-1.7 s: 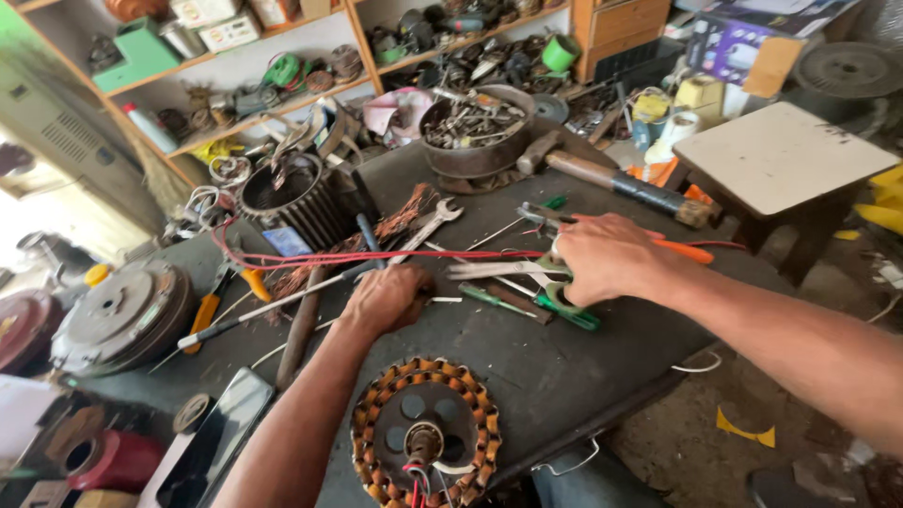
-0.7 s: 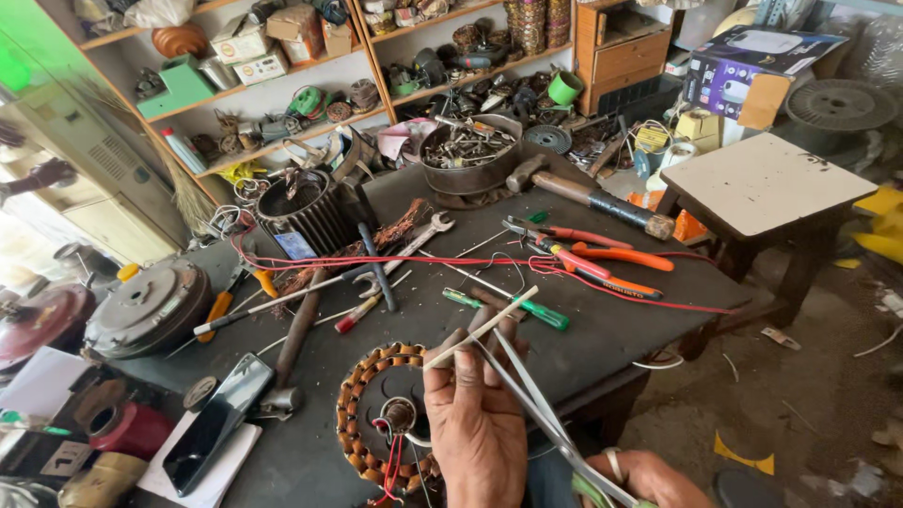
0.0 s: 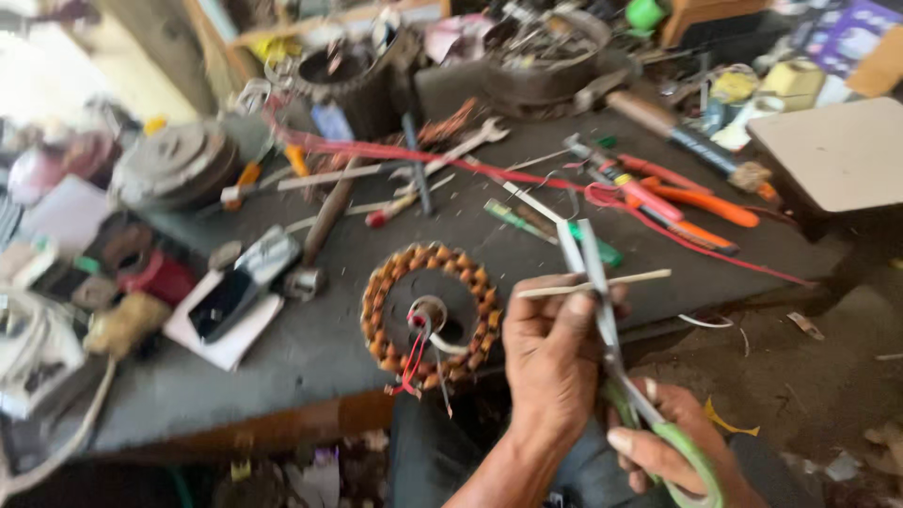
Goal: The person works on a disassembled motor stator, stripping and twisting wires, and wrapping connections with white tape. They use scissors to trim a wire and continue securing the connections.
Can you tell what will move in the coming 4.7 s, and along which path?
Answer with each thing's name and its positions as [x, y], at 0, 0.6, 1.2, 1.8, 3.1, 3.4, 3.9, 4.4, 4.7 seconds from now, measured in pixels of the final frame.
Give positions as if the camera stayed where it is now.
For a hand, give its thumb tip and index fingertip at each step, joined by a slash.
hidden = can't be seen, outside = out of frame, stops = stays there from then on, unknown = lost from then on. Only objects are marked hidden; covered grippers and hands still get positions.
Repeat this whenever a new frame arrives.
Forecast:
green-handled scissors: [629, 391] [620, 406] [617, 394] [567, 373] [593, 243] stops
white insulation sleeve: [590, 285] [555, 324] [544, 326] [538, 318] [569, 419] [566, 445] [533, 503] [609, 411] [620, 387]
left hand: [580, 298]/[572, 286] [561, 330]/[558, 323] [553, 335]/[551, 325] [541, 326]/[538, 324] [537, 415]/[553, 413] [536, 461]/[550, 448] outside/[519, 507] outside/[471, 504] [420, 443]/[431, 408]
right hand: [619, 442]/[616, 428] [612, 454]/[595, 430] [606, 440]/[589, 392] [577, 426]/[568, 356] [598, 431]/[567, 393] [571, 454]/[562, 437] [546, 501]/[544, 493] [626, 392]/[602, 417] [618, 390]/[610, 376]

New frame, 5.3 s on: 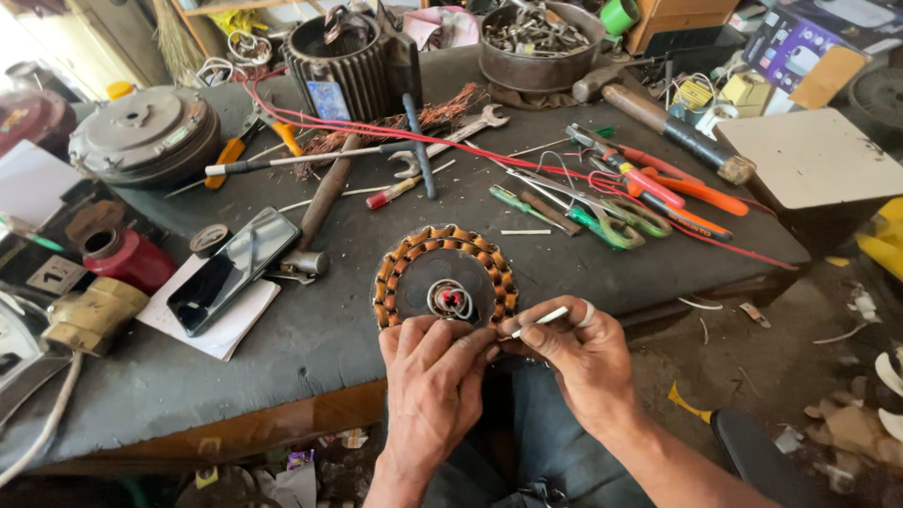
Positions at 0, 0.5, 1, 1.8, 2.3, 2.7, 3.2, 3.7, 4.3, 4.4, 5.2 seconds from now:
white insulation sleeve: [542, 320] [526, 331] [501, 344] [467, 329] [492, 333] [469, 365] [449, 330] [443, 326] hidden hidden hidden
left hand: [492, 350]/[494, 326] [486, 343]/[487, 322] [457, 339]/[463, 314] [444, 329]/[449, 310] [448, 279]/[438, 250] [455, 329]/[438, 304] [467, 367]/[470, 346] [481, 352]/[479, 335] [479, 353]/[483, 331] [479, 353]/[482, 329] [491, 353]/[488, 336]
right hand: [529, 328]/[526, 321] [511, 343]/[512, 329] [488, 346]/[486, 333] [485, 363]/[487, 340] [526, 349]/[530, 342] [491, 402]/[494, 393] [502, 369]/[509, 345] [501, 355]/[502, 341] [509, 348]/[509, 338] [510, 347]/[508, 338] [519, 334]/[516, 315]

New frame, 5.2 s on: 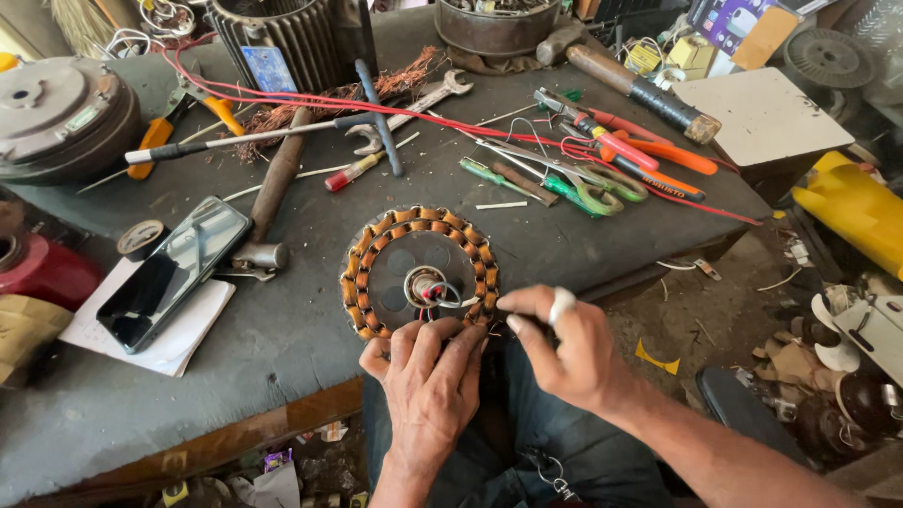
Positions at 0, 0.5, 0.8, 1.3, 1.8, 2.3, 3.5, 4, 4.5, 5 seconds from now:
right hand: [509, 317]/[505, 297] [501, 329]/[501, 335] [512, 340]/[500, 324] [514, 332]/[504, 316] [512, 326]/[507, 308] [510, 327]/[511, 306] [514, 343]/[505, 323] [509, 340]/[501, 331] [505, 336]/[508, 325] [507, 324]/[495, 331]

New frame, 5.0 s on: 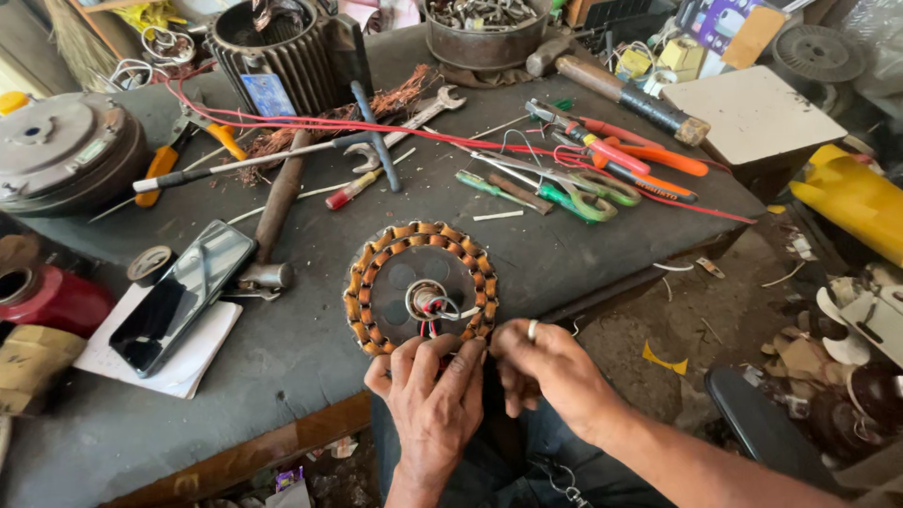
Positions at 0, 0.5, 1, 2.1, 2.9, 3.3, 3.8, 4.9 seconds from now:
white insulation sleeve: hidden hidden [448, 351] [445, 348] [468, 345] [469, 342] stops
left hand: [479, 357]/[476, 340] [471, 365]/[463, 343] [426, 363]/[413, 337] [430, 339]/[423, 321] [451, 352]/[455, 335] [452, 354]/[460, 326] [448, 358]/[458, 326] [461, 351]/[462, 333]
right hand: [510, 337]/[500, 344] [500, 354]/[500, 343] [470, 368]/[474, 338] [459, 360]/[463, 345] [488, 347]/[476, 330] [485, 345]/[477, 320] [481, 340]/[477, 326] [484, 340]/[479, 332]

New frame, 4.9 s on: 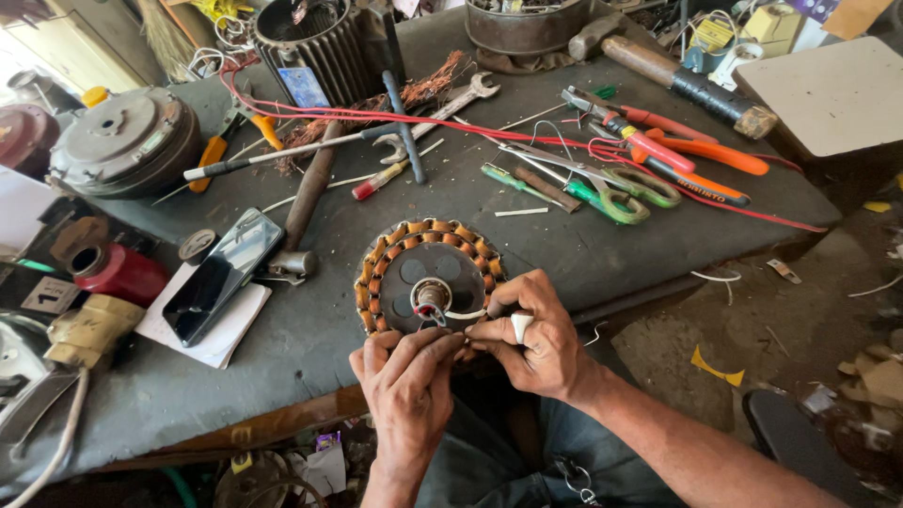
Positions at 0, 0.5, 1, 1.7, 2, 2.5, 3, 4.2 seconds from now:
white insulation sleeve: [467, 340] [457, 344] [468, 343] [469, 338] [468, 341] [454, 349] [442, 349] [449, 340]
left hand: [456, 352]/[456, 334] [443, 361]/[450, 341] [443, 369]/[454, 331] [448, 357]/[462, 335] [446, 362]/[463, 333] [426, 359]/[409, 330] [419, 346]/[422, 327] [406, 343]/[401, 324]
right hand: [482, 342]/[473, 334] [479, 344]/[478, 332] [483, 344]/[477, 332] [480, 346]/[479, 329] [483, 344]/[478, 328] [482, 363]/[478, 320] [442, 364]/[443, 343] [453, 351]/[458, 312]

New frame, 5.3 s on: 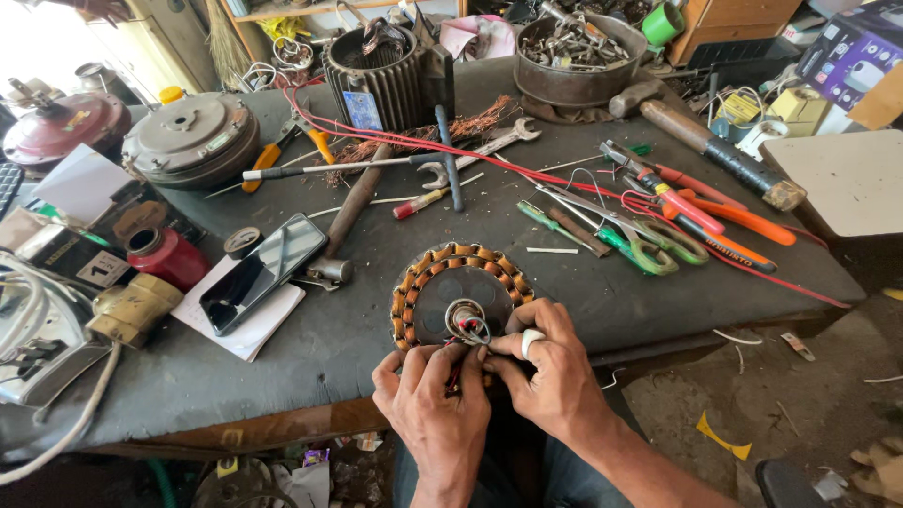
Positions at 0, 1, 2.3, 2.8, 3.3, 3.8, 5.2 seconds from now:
copper-wound motor stator with lead wires: [463, 315] [450, 318] [446, 323] [445, 323] [443, 329] [443, 326] [460, 315]
left hand: [471, 351]/[458, 347] [475, 354]/[428, 343] [474, 356]/[436, 343] [475, 359]/[436, 343] [474, 359]/[437, 343] [472, 359]/[441, 339] [468, 376]/[469, 349]
right hand: [493, 363]/[489, 342] [487, 327]/[487, 321] [477, 329]/[484, 321] [486, 319]/[489, 313] [474, 348]/[471, 333] [482, 314]/[483, 312] [499, 392]/[492, 350]

